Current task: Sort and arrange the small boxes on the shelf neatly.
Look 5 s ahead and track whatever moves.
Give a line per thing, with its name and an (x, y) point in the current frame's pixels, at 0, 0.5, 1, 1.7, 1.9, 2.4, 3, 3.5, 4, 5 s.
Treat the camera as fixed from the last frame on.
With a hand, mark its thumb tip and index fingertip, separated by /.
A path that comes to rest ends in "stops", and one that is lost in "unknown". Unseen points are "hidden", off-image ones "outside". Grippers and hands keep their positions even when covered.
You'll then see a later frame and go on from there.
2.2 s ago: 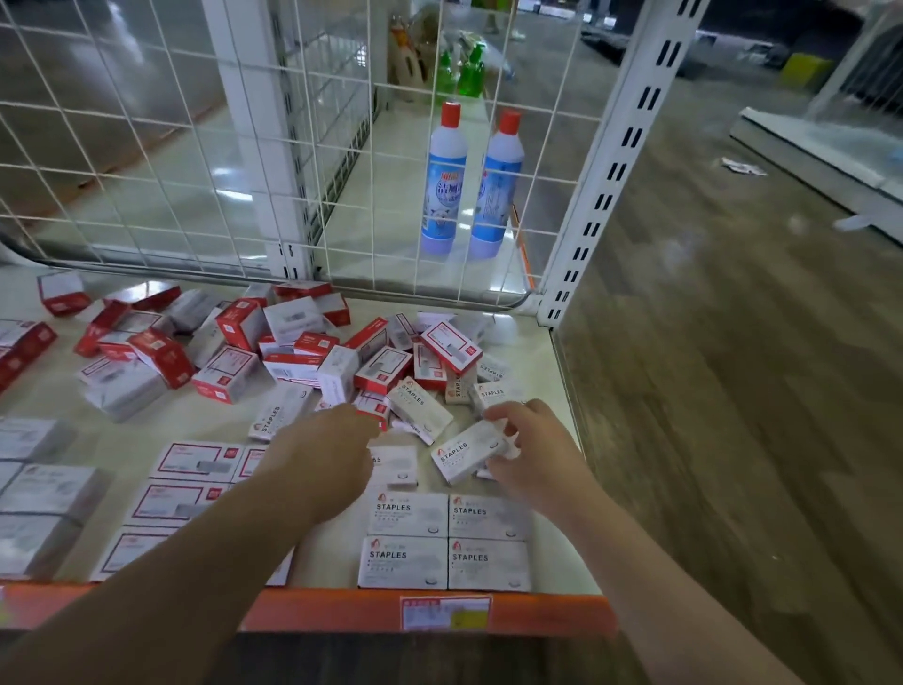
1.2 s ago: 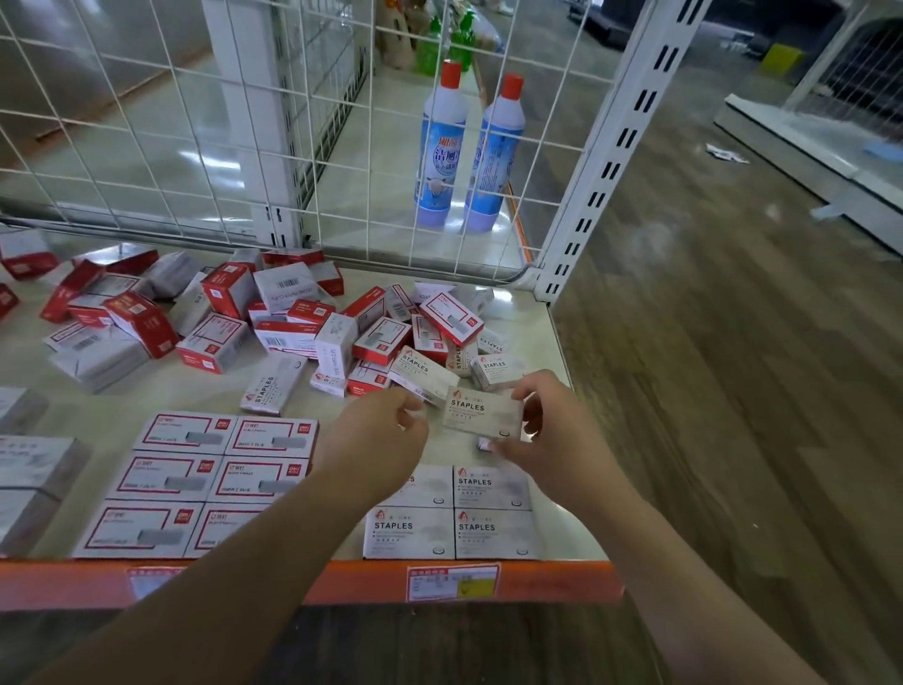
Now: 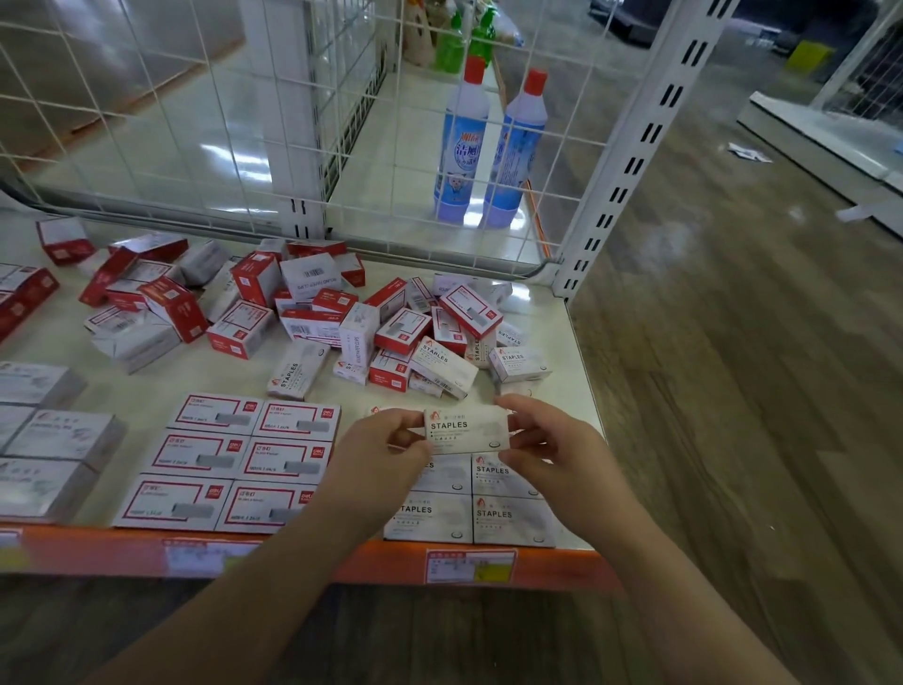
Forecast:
white staples box: (467, 429) (479, 428) (472, 425) (463, 425) (459, 424) (458, 409) (444, 425) (429, 428) (434, 431) (455, 439)
white staples box: (384, 412) (384, 412) (401, 414) (398, 395) (398, 387) stops
left hand: (431, 433)/(436, 410) (408, 428)/(413, 400) (422, 437)/(425, 396) (424, 433)/(419, 376) (425, 429)/(419, 372) (423, 417)/(418, 358) (414, 430)/(419, 383) (404, 435)/(412, 387) (420, 434)/(429, 394) (449, 426)/(462, 392)
right hand: (498, 450)/(489, 397) (509, 446)/(497, 398) (494, 445)/(495, 394) (492, 441)/(477, 406) (482, 436)/(476, 395) (477, 424)/(474, 388) (470, 437)/(457, 402) (465, 434)/(449, 397) (470, 428)/(455, 401) (529, 418)/(544, 396)

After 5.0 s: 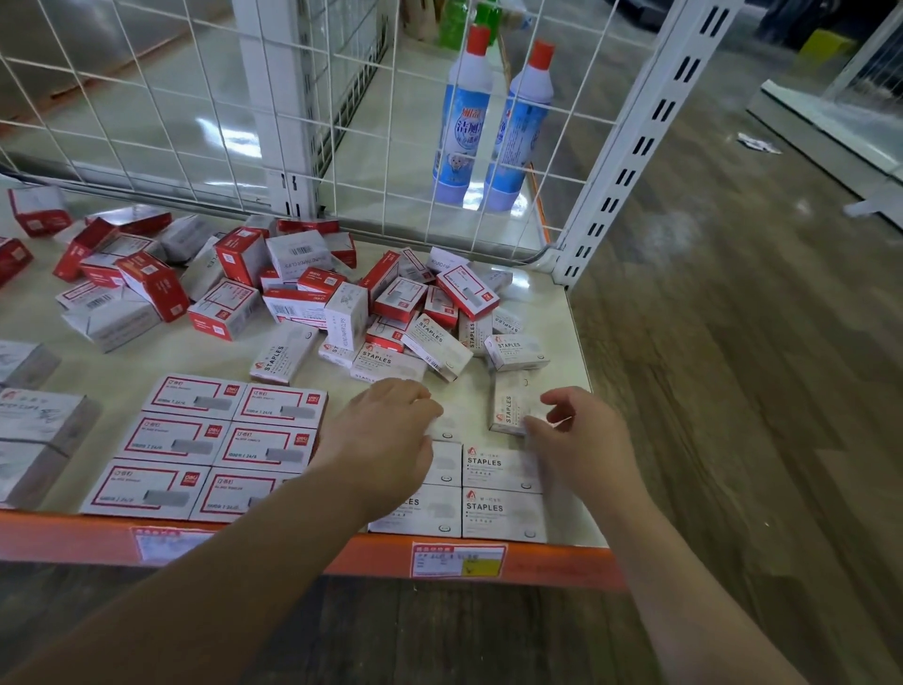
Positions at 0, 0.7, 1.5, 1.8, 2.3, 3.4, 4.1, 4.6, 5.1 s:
white staples box: (509, 401) (525, 399) (493, 415) (490, 440) (501, 446) (490, 410) (503, 409) (515, 425) (498, 428)
left hand: (440, 415)/(454, 381) (451, 421)/(464, 390) (441, 393)/(448, 402) (452, 404)/(460, 403) (460, 405)/(458, 384) (444, 415)/(445, 386) (447, 402)/(455, 378) (441, 420)/(453, 386) (448, 415)/(460, 390)
right hand: (524, 409)/(540, 386) (502, 426)/(529, 420) (492, 441)/(499, 383) (508, 416)/(496, 369) (499, 395)/(490, 384) (506, 431)/(507, 374) (523, 431)/(509, 386) (539, 433)/(522, 412) (516, 421)/(513, 394)

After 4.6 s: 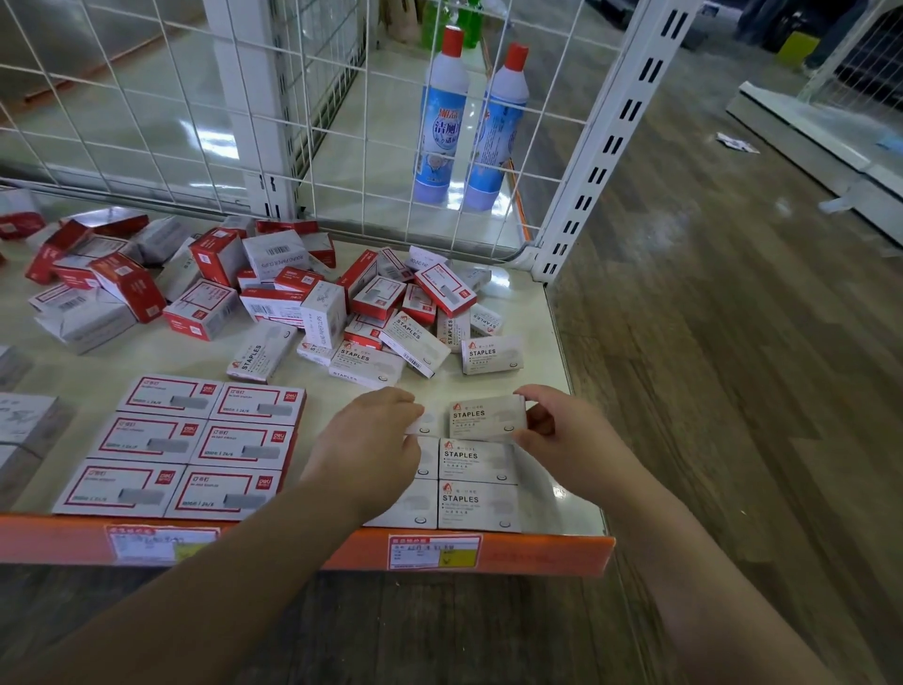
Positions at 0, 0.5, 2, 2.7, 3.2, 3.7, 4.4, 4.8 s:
white staples box: (491, 354) (491, 354) (491, 354) (510, 368) (480, 377) (452, 395) (461, 400) (494, 378)
left hand: (417, 415)/(429, 381) (424, 410)/(437, 386) (484, 397)/(476, 395) (483, 414)/(482, 388) (414, 380)/(429, 373) (407, 396)/(417, 384) (418, 402)/(426, 384) (436, 422)/(446, 381)
right hand: (514, 426)/(497, 406) (492, 415)/(490, 389) (517, 368)/(524, 329) (514, 385)/(519, 361) (483, 402)/(493, 369) (469, 416)/(473, 356) (493, 417)/(483, 364) (520, 397)/(506, 369)

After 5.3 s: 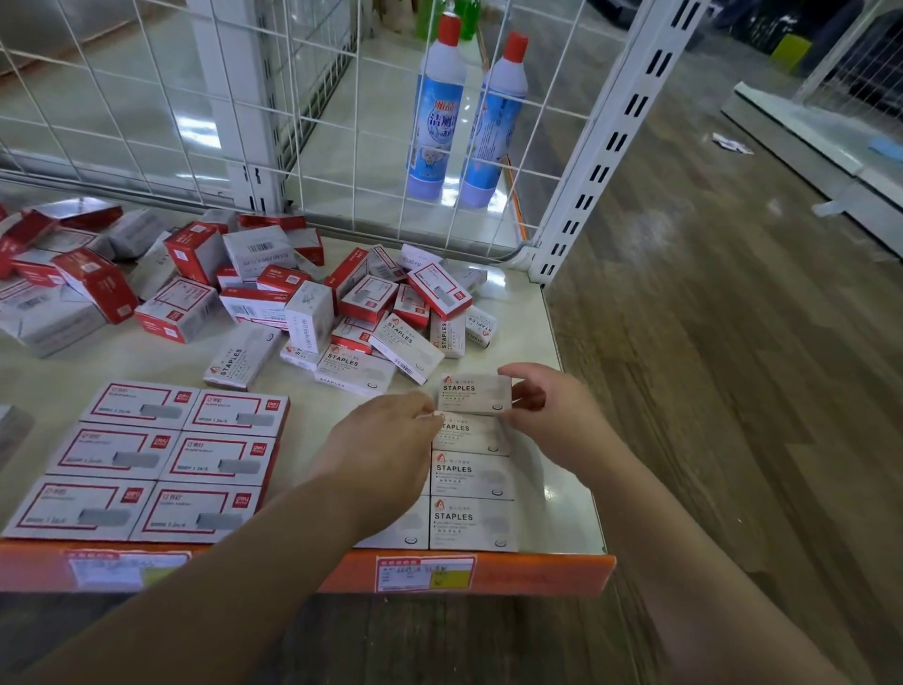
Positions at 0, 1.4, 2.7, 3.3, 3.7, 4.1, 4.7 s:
white staples box: (474, 394) (453, 393) stops
white staples box: (406, 347) (406, 347) (418, 351) (426, 410) (428, 419) (434, 415) (456, 406)
left hand: (444, 421)/(456, 402) (421, 427)/(443, 395) (384, 416)/(395, 385) (381, 404)/(394, 403) (385, 431)/(389, 400) (391, 427)/(399, 402) (403, 411)/(405, 378)
right hand: (504, 410)/(490, 373) (504, 394)/(491, 361) (426, 366)/(441, 371) (444, 437)/(451, 382) (455, 437)/(452, 374) (466, 432)/(456, 372) (484, 424)/(479, 374)

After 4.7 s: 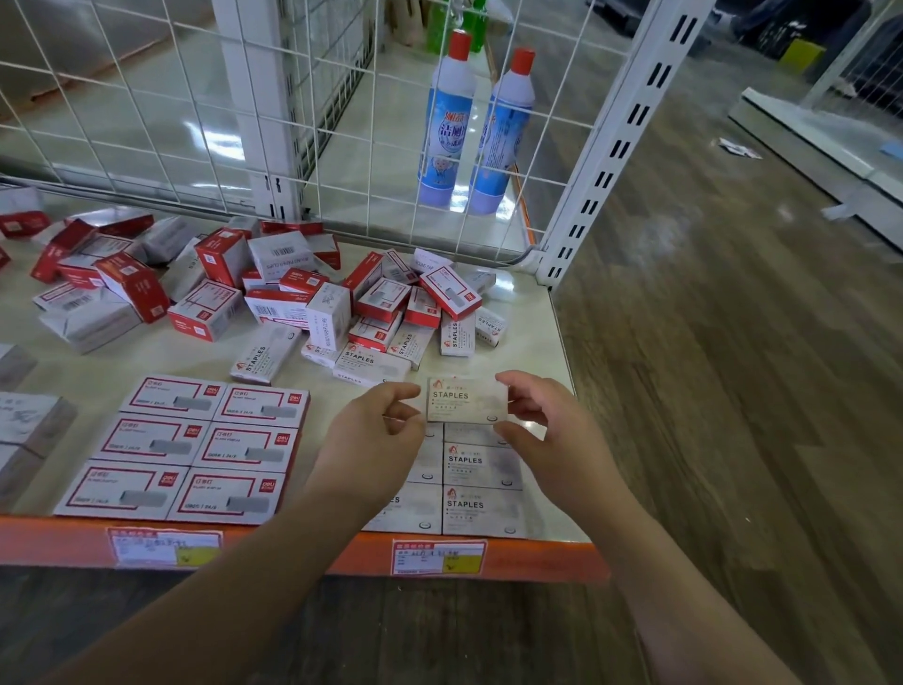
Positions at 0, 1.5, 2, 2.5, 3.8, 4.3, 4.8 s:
white staples box: (467, 400) (479, 354) (479, 355) (476, 357) (449, 352) stops
white staples box: (371, 366) (371, 366) (371, 366) (371, 366) (367, 368) (378, 367) (409, 381)
left hand: (417, 404)/(419, 373) (458, 381)/(465, 352) (458, 384)/(462, 359) (444, 384)/(455, 351) (309, 385)/(313, 364) (328, 387)/(333, 355) (356, 360)/(369, 372)
right hand: (494, 418)/(489, 370) (508, 364)/(497, 355) (509, 376)/(499, 363) (506, 381)/(499, 350) (381, 379)/(396, 355) (392, 374)/(401, 352) (429, 397)/(445, 363)

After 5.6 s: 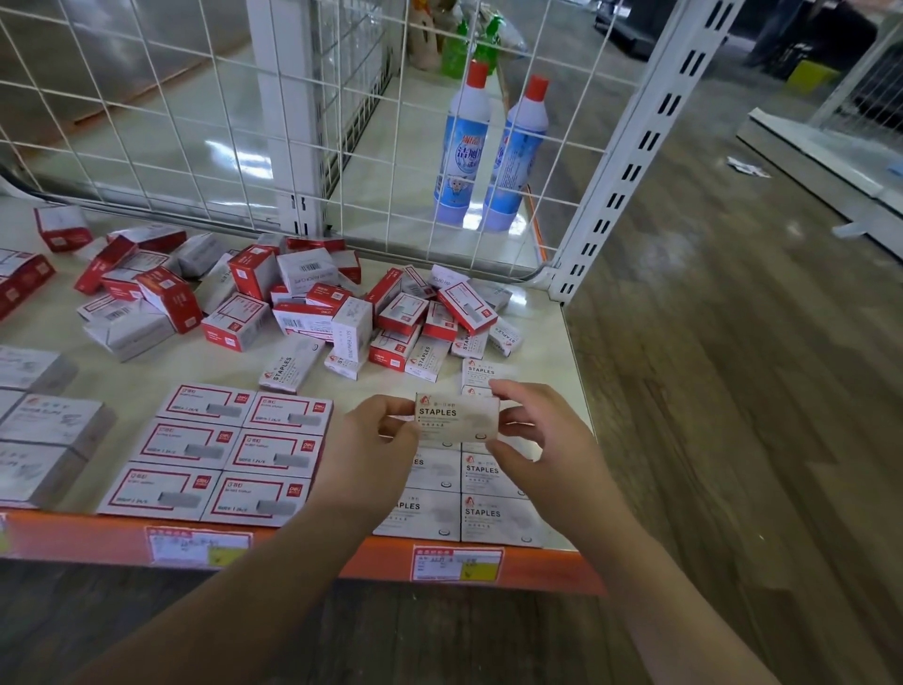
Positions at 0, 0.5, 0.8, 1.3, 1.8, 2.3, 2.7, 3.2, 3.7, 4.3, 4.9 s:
white staples box: (457, 417) (449, 418) (444, 401) (431, 394) (429, 396) (431, 398) (430, 398) (431, 398) (423, 397) stops
left hand: (414, 409)/(420, 400) (404, 410)/(415, 400) (387, 397)/(396, 381) (392, 397)/(392, 361) (401, 402)/(402, 378) (402, 400)/(401, 379) (403, 401)/(400, 390) (406, 403)/(401, 390) (356, 397)/(369, 377) (282, 399)/(293, 382) (283, 406)/(294, 376)
right hand: (485, 437)/(479, 376) (475, 435)/(473, 382) (467, 415)/(464, 371) (451, 394)/(449, 370) (450, 404)/(450, 366) (469, 399)/(456, 371) (468, 397)/(453, 371) (468, 404)/(456, 376) (448, 389)/(433, 360) (356, 337)/(370, 295) (357, 336)/(371, 311)

